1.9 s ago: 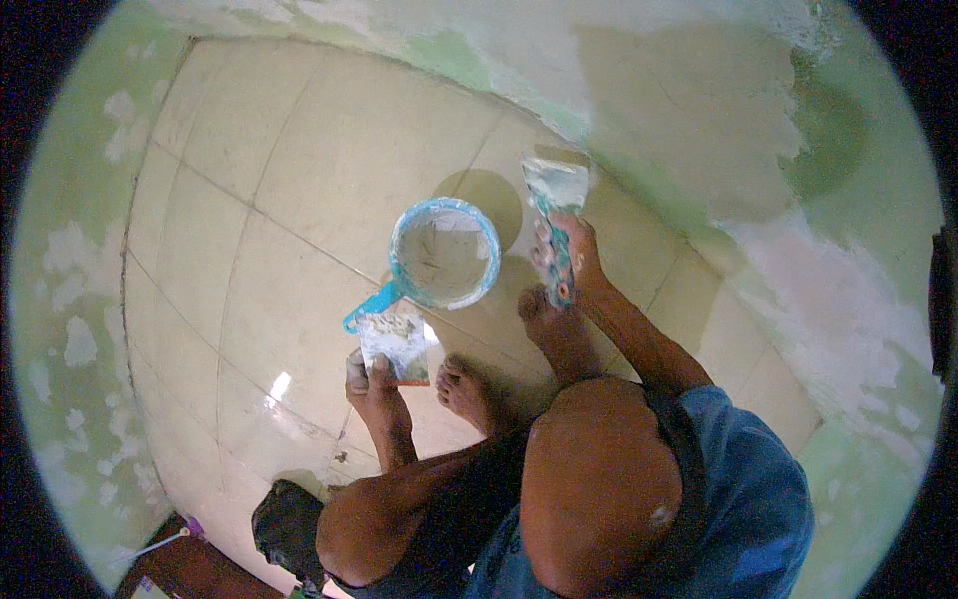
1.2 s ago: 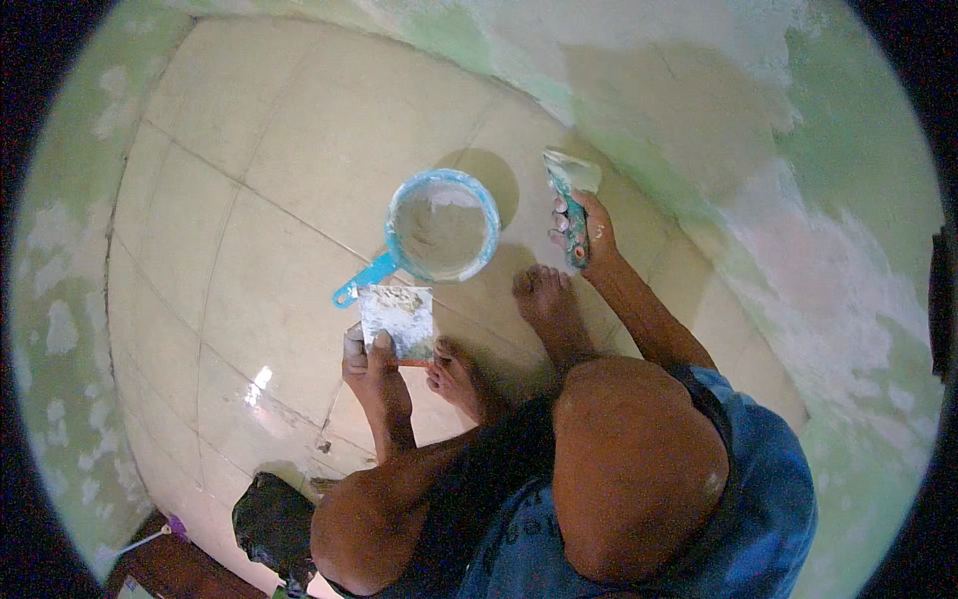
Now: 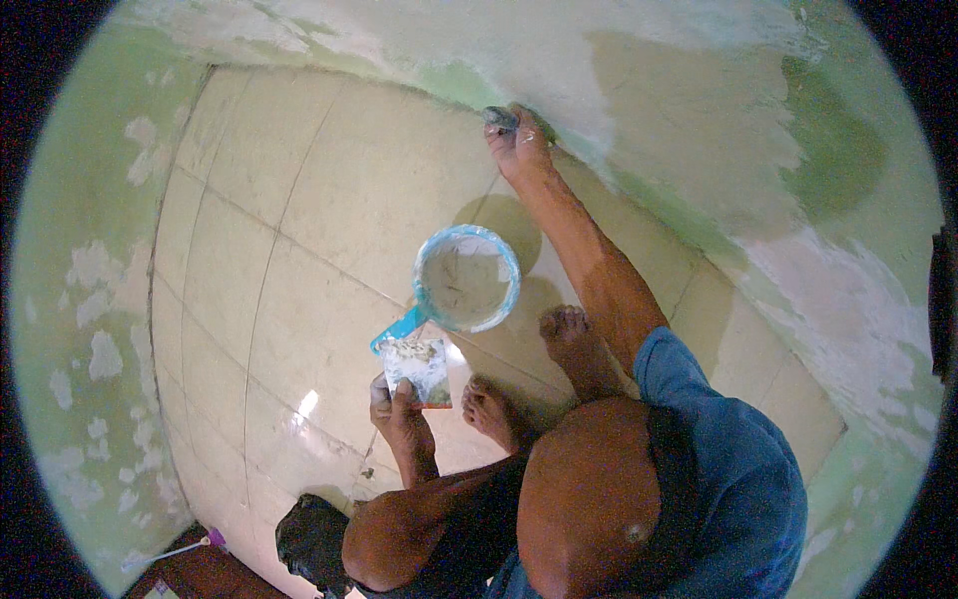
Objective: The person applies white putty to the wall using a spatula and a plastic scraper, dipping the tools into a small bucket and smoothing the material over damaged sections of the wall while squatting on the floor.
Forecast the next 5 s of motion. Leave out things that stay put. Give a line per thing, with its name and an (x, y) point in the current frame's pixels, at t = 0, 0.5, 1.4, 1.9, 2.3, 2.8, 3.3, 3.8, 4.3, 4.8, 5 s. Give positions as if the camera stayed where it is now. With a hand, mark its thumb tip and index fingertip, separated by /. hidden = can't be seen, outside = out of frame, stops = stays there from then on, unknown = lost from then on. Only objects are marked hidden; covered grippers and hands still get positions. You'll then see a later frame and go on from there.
putty knife with teal handle: (503, 120) (541, 117) (574, 245) (522, 343) (521, 332) (516, 334) (571, 250) (562, 182) (589, 156) (622, 231) (569, 186)
flat scraper with red edge: (416, 371) (428, 367) (436, 321) (429, 315) (427, 312) (434, 327) (392, 342) (397, 350) (396, 355) (405, 349) (408, 345)
left hand: (404, 383)/(401, 373) (411, 378)/(406, 369) (413, 331)/(412, 312) (416, 340)/(406, 322) (416, 340)/(409, 324) (426, 345)/(419, 327) (395, 363)/(381, 351) (394, 376)/(382, 366) (392, 379)/(381, 368) (400, 372)/(392, 361) (400, 371)/(391, 359)
right hand: (513, 107)/(509, 110) (536, 112)/(536, 110) (577, 270)/(577, 268) (540, 346)/(536, 357) (541, 334)/(530, 351) (540, 326)/(518, 347) (584, 232)/(571, 239) (570, 168)/(561, 176) (577, 149)/(576, 149) (626, 199)/(616, 201) (575, 176)/(566, 183)

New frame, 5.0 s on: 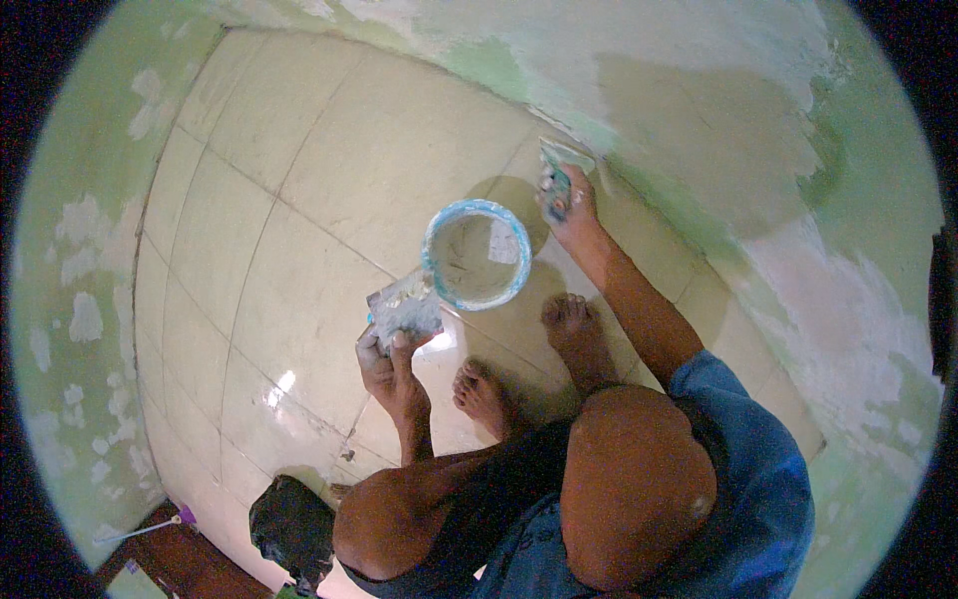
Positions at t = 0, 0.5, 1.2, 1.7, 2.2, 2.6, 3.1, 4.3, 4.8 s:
putty knife with teal handle: (558, 174) (538, 147) (530, 148) (536, 133) (606, 218) (521, 266) (556, 198) (615, 157) (677, 214)
flat scraper with red edge: (404, 311) (394, 324) (402, 321) (399, 322) (408, 314) (449, 308) (445, 307) (418, 337) (415, 336)
left hand: (396, 336)/(386, 326) (393, 342)/(385, 331) (395, 340)/(387, 330) (396, 342)/(386, 332) (401, 334)/(392, 320) (424, 313)/(421, 285) (420, 330)/(407, 306) (403, 358)/(391, 342) (402, 358)/(389, 340)
right hand: (565, 165)/(556, 171) (539, 143)/(549, 139) (536, 139)/(531, 141) (545, 119)/(541, 123) (627, 211)/(603, 232) (544, 272)/(492, 240) (587, 221)/(561, 171) (620, 190)/(630, 167) (678, 245)/(687, 226)

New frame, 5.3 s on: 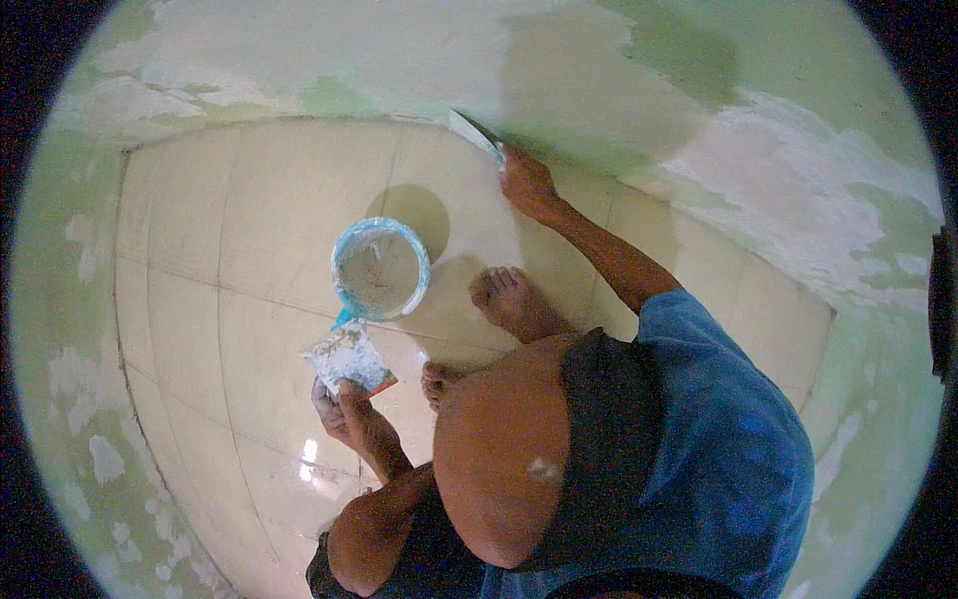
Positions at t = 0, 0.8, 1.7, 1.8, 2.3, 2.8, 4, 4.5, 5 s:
putty knife with teal handle: (489, 145) (497, 232) (453, 208) (438, 183) (527, 159) (532, 112) (444, 93) (426, 120) (445, 133)
flat scraper with red edge: (350, 362) (380, 288) (394, 301) (391, 301) (384, 322) (363, 332) (367, 380) (354, 383) (276, 192)
left hand: (342, 384)/(332, 372) (381, 315)/(365, 293) (396, 315)/(379, 290) (392, 325)/(377, 305) (377, 342)/(375, 325) (370, 341)/(365, 323) (372, 408)/(360, 396) (356, 407)/(340, 389) (265, 208)/(276, 193)
right hand: (504, 176)/(506, 151) (557, 233)/(513, 209) (495, 224)/(451, 199) (485, 205)/(445, 176) (543, 181)/(534, 143) (557, 129)/(556, 99) (452, 113)/(450, 102) (435, 138)/(418, 127) (450, 152)/(432, 140)

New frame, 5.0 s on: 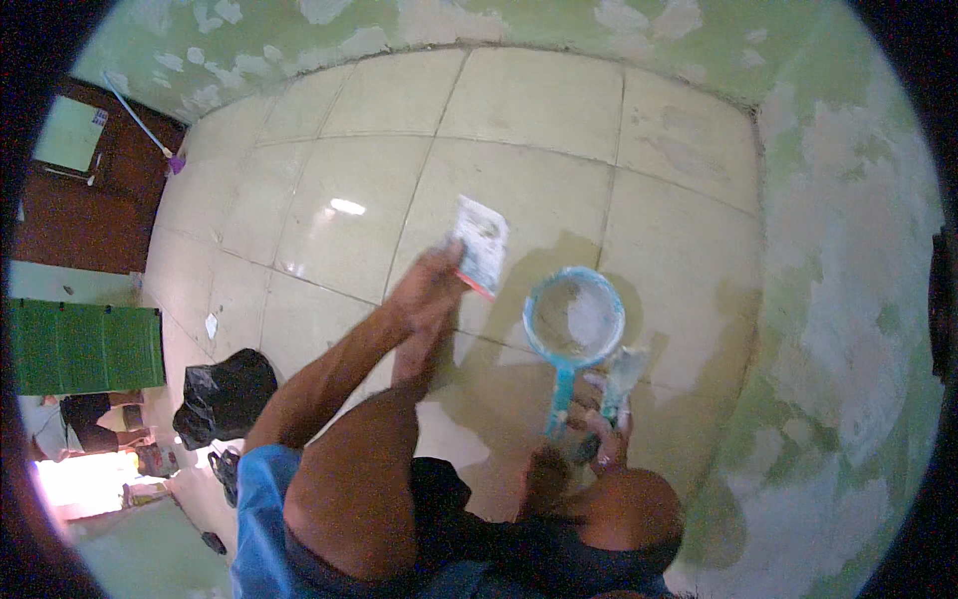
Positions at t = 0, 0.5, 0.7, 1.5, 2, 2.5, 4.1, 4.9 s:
putty knife with teal handle: (614, 397) (625, 406) (636, 393) (555, 125) (559, 79) (612, 126) (381, 73) (406, 63)
flat scraper with red edge: (479, 244) (560, 270) (593, 250) (332, 120) (297, 153) (357, 110) (357, 97) (372, 85)
left hand: (454, 242)/(482, 242) (543, 264)/(569, 272) (584, 236)/(604, 242) (314, 125)/(335, 120) (288, 152)/(299, 151) (347, 102)/(357, 111) (353, 81)/(369, 97) (370, 75)/(387, 84)
right hand: (590, 413)/(605, 382) (598, 414)/(620, 405) (615, 389)/(632, 382) (547, 137)/(560, 144) (557, 76)/(554, 88) (615, 126)/(610, 136) (507, 72)/(524, 57) (427, 60)/(399, 66)

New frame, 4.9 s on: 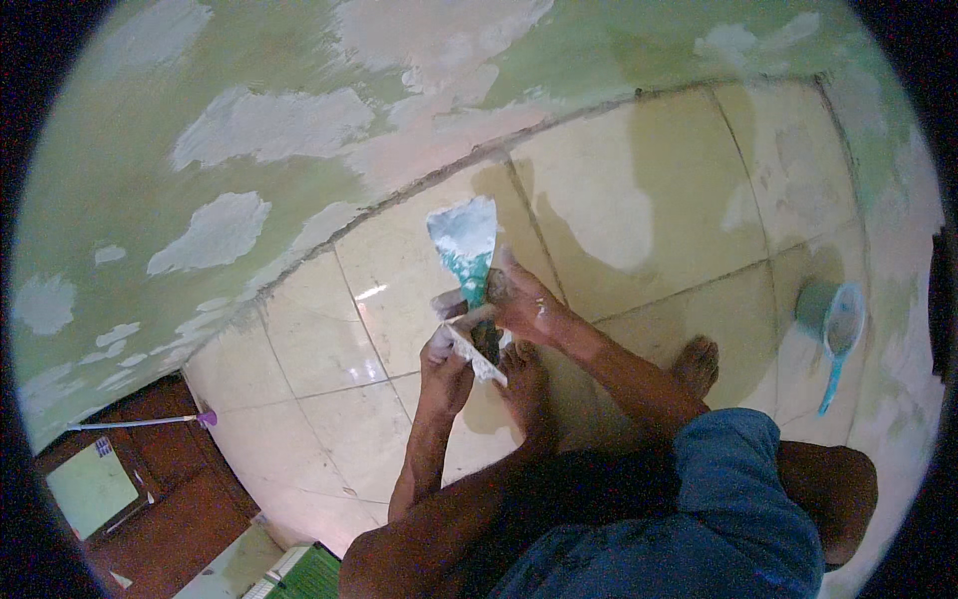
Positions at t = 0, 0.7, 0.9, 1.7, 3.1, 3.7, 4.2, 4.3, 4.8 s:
putty knife with teal handle: (470, 268) (508, 190) (501, 188) (488, 121) (482, 177) (481, 245) (519, 244) (488, 281) (518, 232)
flat scraper with red edge: (476, 353) (483, 358) (476, 355) (484, 360) (470, 357) (430, 286) (381, 271) (379, 259) (393, 316)
left hand: (462, 346)/(476, 321) (470, 348)/(484, 341) (471, 346)/(481, 341) (469, 355)/(485, 348) (450, 352)/(475, 344) (407, 292)/(414, 278) (364, 290)/(359, 273) (368, 284)/(361, 266) (398, 328)/(401, 307)
right hand: (504, 249)/(454, 272) (509, 175)/(502, 185) (501, 172)/(492, 182) (503, 104)/(489, 107) (494, 157)/(473, 163) (490, 266)/(461, 230) (516, 251)/(520, 241) (487, 287)/(492, 286) (520, 232)/(521, 237)

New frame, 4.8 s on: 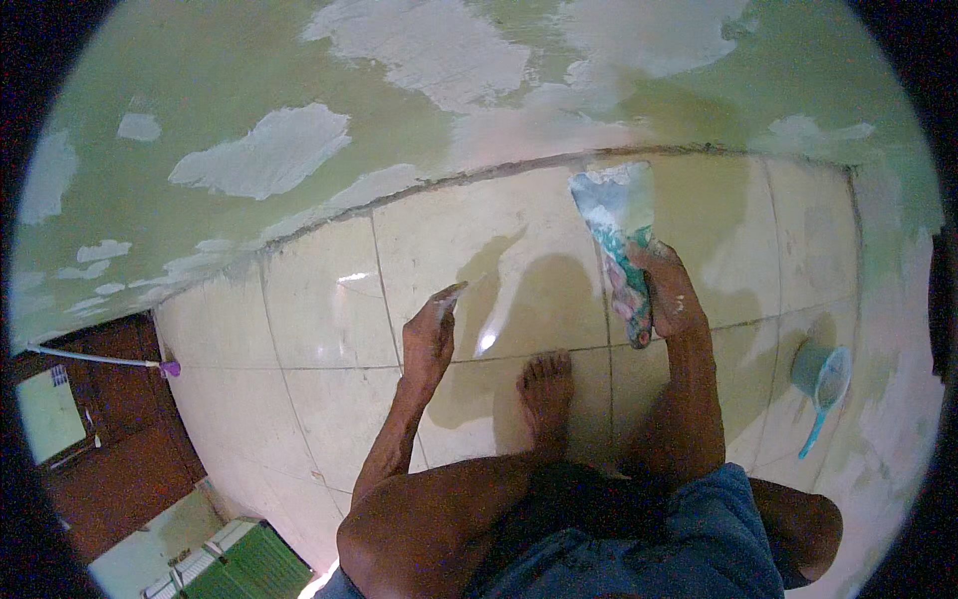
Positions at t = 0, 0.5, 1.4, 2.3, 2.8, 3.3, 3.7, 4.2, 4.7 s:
putty knife with teal handle: (623, 244) (614, 242) (630, 240) (635, 237) (637, 239) (653, 184) (735, 182) (685, 303) (706, 279)
flat scraper with red edge: (451, 298) (435, 321) (575, 397) (634, 430) (652, 437) (653, 435) (656, 435) (589, 393) (587, 385)
left hand: (451, 312)/(462, 290) (422, 344)/(409, 326) (545, 413)/(537, 401) (609, 434)/(594, 418) (628, 444)/(605, 427) (628, 442)/(605, 424) (635, 445)/(613, 423) (574, 407)/(573, 386) (557, 402)/(550, 370)
right hand: (631, 246)/(618, 249) (624, 228)/(605, 235) (636, 224)/(620, 239) (635, 221)/(621, 230) (635, 218)/(620, 219) (640, 189)/(629, 185) (724, 174)/(704, 176) (684, 326)/(684, 330) (717, 291)/(692, 248)

